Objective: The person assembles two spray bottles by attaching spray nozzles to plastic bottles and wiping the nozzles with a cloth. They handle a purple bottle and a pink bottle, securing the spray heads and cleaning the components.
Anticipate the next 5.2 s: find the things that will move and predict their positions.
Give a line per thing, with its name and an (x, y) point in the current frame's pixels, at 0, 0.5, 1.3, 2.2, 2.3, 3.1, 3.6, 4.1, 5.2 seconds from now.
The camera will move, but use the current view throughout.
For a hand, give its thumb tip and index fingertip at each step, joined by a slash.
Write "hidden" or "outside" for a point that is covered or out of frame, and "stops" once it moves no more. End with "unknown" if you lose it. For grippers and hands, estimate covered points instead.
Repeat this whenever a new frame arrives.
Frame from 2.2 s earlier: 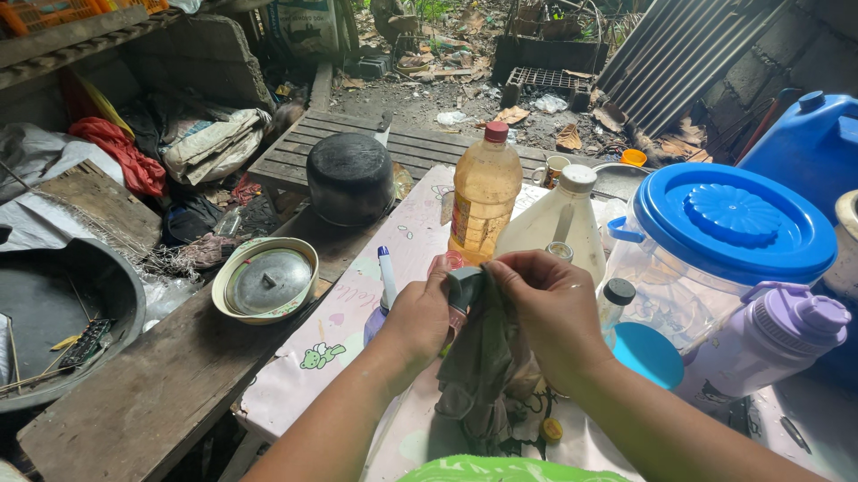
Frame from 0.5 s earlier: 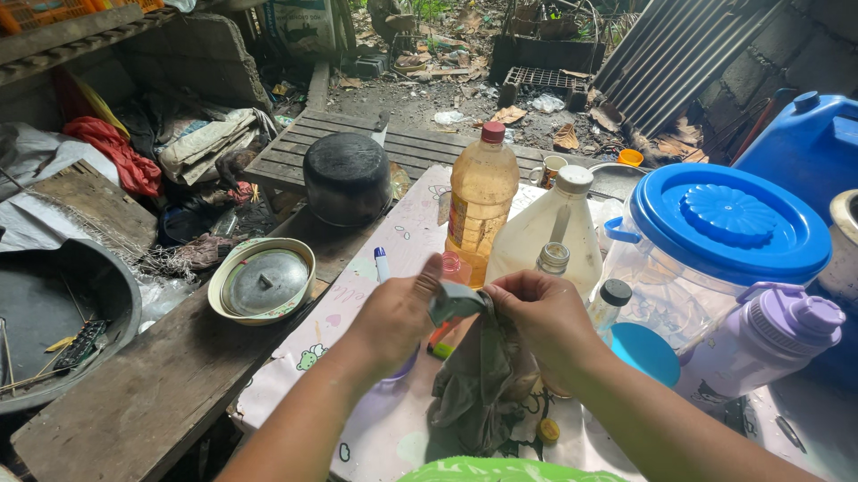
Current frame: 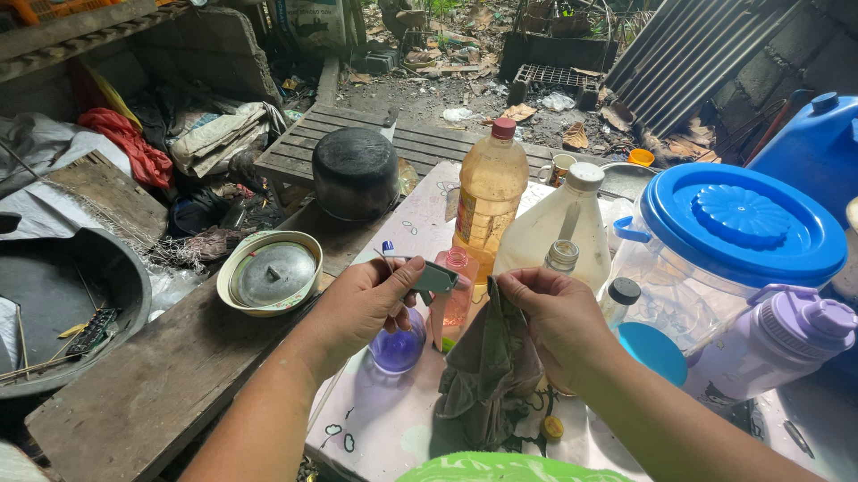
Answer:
green and pink spray nozzle: (433, 280) (455, 296) (452, 274) (458, 288) (451, 287) (461, 298) (451, 306) (420, 293) (461, 294)
gray cloth: (492, 368) (474, 382) (478, 377) (484, 382) (484, 386) (475, 373) (472, 375) (482, 326) (489, 362)
left hand: (418, 262)/(418, 288) (439, 269)/(442, 310) (433, 257)/(453, 282) (447, 268)/(445, 279) (455, 272)/(428, 277) (455, 266)/(461, 314) (440, 261)/(452, 306) (413, 253)/(420, 291) (457, 303)/(398, 304)
right hand: (508, 278)/(501, 280) (477, 307)/(472, 293) (468, 314)/(466, 289) (483, 301)/(470, 317) (472, 314)/(466, 321) (471, 307)/(464, 277) (462, 318)/(456, 293) (507, 275)/(499, 272) (490, 298)/(490, 296)

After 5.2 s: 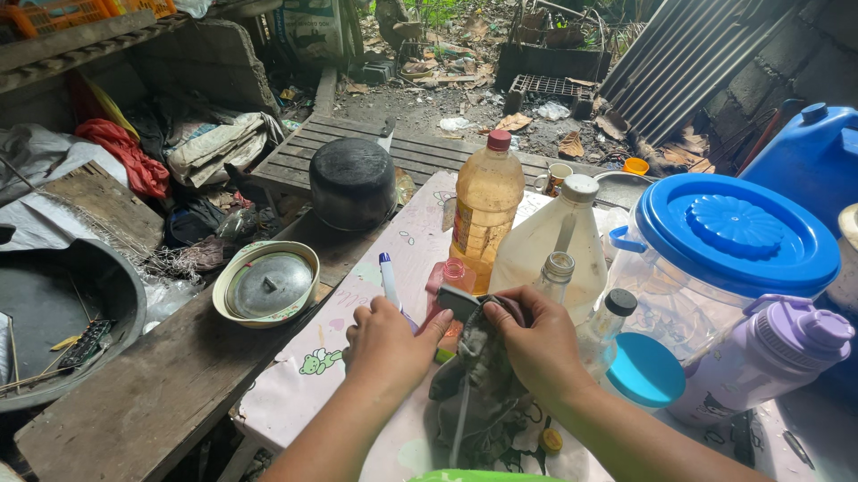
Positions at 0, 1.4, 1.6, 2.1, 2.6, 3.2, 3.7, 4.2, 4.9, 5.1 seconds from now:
green and pink spray nozzle: (457, 305) (446, 340) (455, 328) (456, 334) (461, 304) (460, 314) (456, 338) (441, 322) (490, 321) (490, 315)
gray cloth: (485, 375) (475, 398) (489, 362) (488, 369) (481, 389) (494, 373) (492, 386) (478, 359) (478, 382) (465, 368)
left hand: (452, 315)/(394, 316) (424, 270)/(475, 301) (430, 276)/(473, 310) (437, 250)/(471, 295) (437, 247)/(463, 287) (489, 306)/(493, 331) (474, 363)/(473, 366) (437, 261)/(459, 305) (459, 330)/(465, 333) (432, 308)/(446, 319)
right hand: (485, 309)/(486, 307) (456, 338)/(450, 320) (477, 302)/(474, 284) (471, 305)/(467, 288) (463, 319)/(458, 298) (497, 286)/(490, 281) (475, 317)/(463, 321) (489, 300)/(468, 297) (485, 309)/(470, 303) (485, 306)/(472, 297)

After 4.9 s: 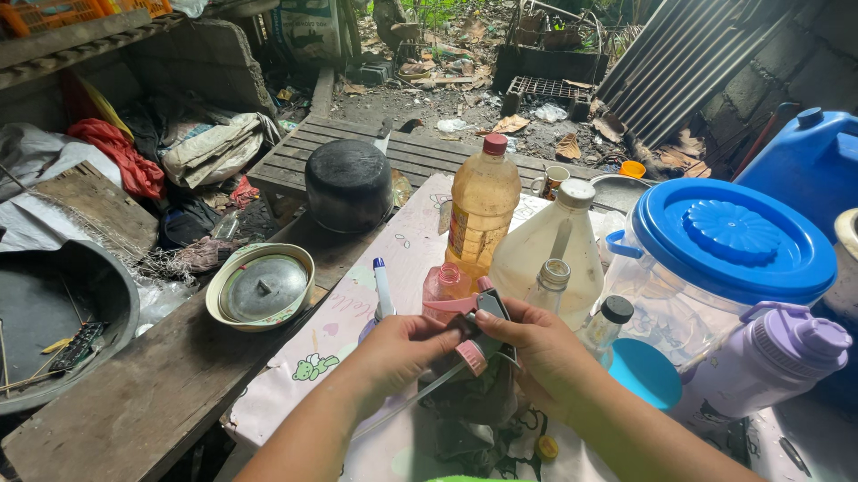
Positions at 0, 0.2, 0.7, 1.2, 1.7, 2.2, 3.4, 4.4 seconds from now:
green and pink spray nozzle: (488, 325) (488, 320) (495, 332) (485, 338) (480, 321) (468, 342) (507, 296) (567, 245)
gray cloth: (476, 388) (463, 374) (440, 393) (447, 415) (448, 405) (446, 413) (439, 383) (442, 412)
left hand: (456, 335)/(462, 337) (429, 312)/(443, 323) (431, 348)/(450, 334) (451, 349)/(460, 372) (456, 345)/(468, 354) (461, 356)/(464, 377) (420, 321)/(436, 314) (434, 363)/(432, 364)
right hand: (483, 314)/(467, 307) (483, 311)/(470, 301) (480, 324)/(472, 326) (474, 361)/(459, 332) (480, 348)/(460, 311) (487, 347)/(451, 327) (498, 295)/(492, 280) (570, 229)/(559, 220)

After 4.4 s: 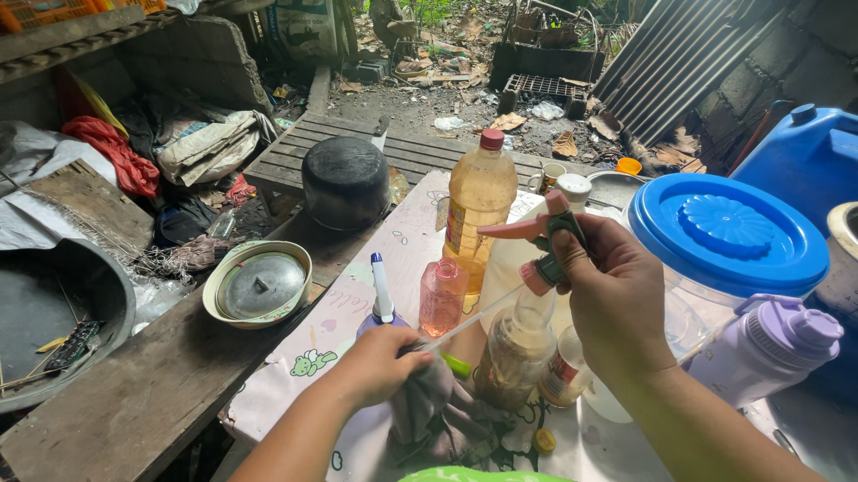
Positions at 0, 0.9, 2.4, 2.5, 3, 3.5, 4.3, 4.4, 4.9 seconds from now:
green and pink spray nozzle: (556, 241) (513, 267) (547, 241) (566, 237) (483, 314) (475, 322) (507, 298) (520, 291) (518, 290)
gray cloth: (436, 408) (462, 377) (427, 388) (427, 385) (439, 392) (434, 399) (436, 389) (435, 383) (447, 391)
left hand: (427, 360)/(425, 361) (456, 334)/(468, 326) (383, 325)/(387, 316) (383, 316)/(388, 314) (435, 319)/(437, 308) (436, 317)/(445, 328) (443, 305)/(449, 305) (437, 303)/(444, 305) (470, 308)/(477, 304)
right hand: (560, 225)/(549, 217) (518, 258)/(513, 253) (554, 237)/(551, 234) (568, 231)/(568, 229) (470, 323)/(490, 301) (473, 337)/(474, 305) (489, 299)/(500, 286) (503, 288)/(515, 277) (499, 292)/(514, 285)

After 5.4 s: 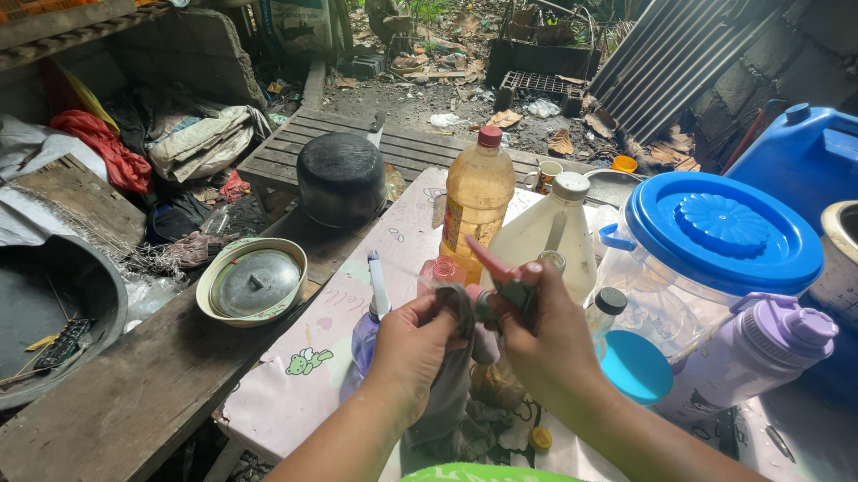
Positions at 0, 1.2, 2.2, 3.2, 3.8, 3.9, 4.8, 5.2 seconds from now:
green and pink spray nozzle: (512, 292) (523, 283) (569, 218) (539, 239) (532, 268) (522, 272) (555, 262) (609, 223)
gray cloth: (446, 378) (429, 368) (433, 380) (437, 388) (444, 376) (446, 372) (429, 374) (429, 373)
left hand: (461, 301)/(469, 308) (400, 284)/(403, 282) (387, 296)/(402, 308) (396, 312)/(409, 318) (423, 321)/(432, 307) (425, 311)/(440, 304) (385, 303)/(387, 293) (380, 304)/(397, 302)
right hand: (496, 305)/(511, 283) (505, 285)/(517, 272) (555, 227)/(558, 193) (542, 249)/(539, 234) (520, 274)/(529, 268) (512, 282)/(519, 273) (546, 267)/(546, 257) (591, 228)/(601, 213)

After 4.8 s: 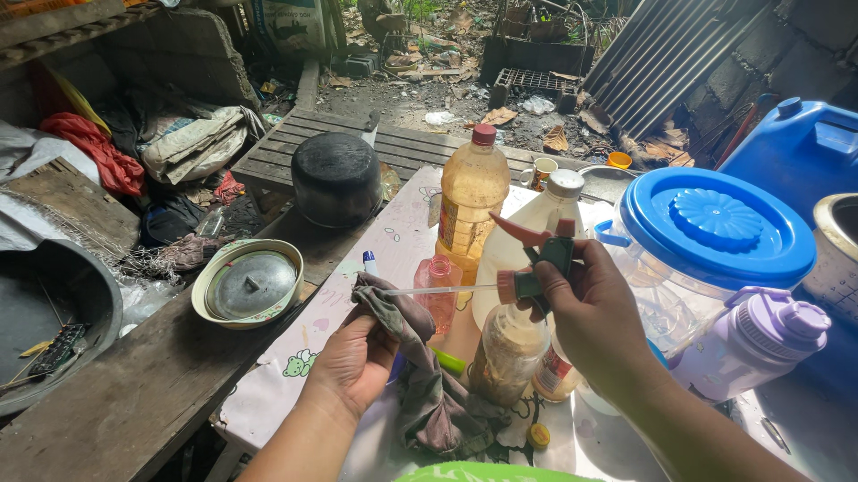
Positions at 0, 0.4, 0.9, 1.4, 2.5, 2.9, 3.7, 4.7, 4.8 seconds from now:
green and pink spray nozzle: (550, 261) (602, 221) (525, 249) (566, 215) (544, 236) (548, 238) (531, 250) (495, 243) (522, 206)
gray cloth: (425, 375) (426, 374) (433, 385) (432, 388) (432, 382) (430, 383) (458, 371) (478, 367) (486, 364)
left hand: (380, 304)/(382, 294) (375, 305)/(392, 302) (393, 316)/(404, 321) (405, 328)/(415, 329) (395, 325)/(407, 328) (394, 321)/(406, 322) (459, 279)/(478, 273) (468, 298)/(487, 302) (472, 309)/(489, 313)
right hand: (540, 266)/(540, 256) (584, 227)/(594, 211) (532, 257)/(526, 236) (557, 231)/(552, 218) (546, 244)/(549, 236) (556, 246)/(560, 242) (516, 290)/(526, 245) (449, 258)/(455, 182) (486, 226)/(482, 170)

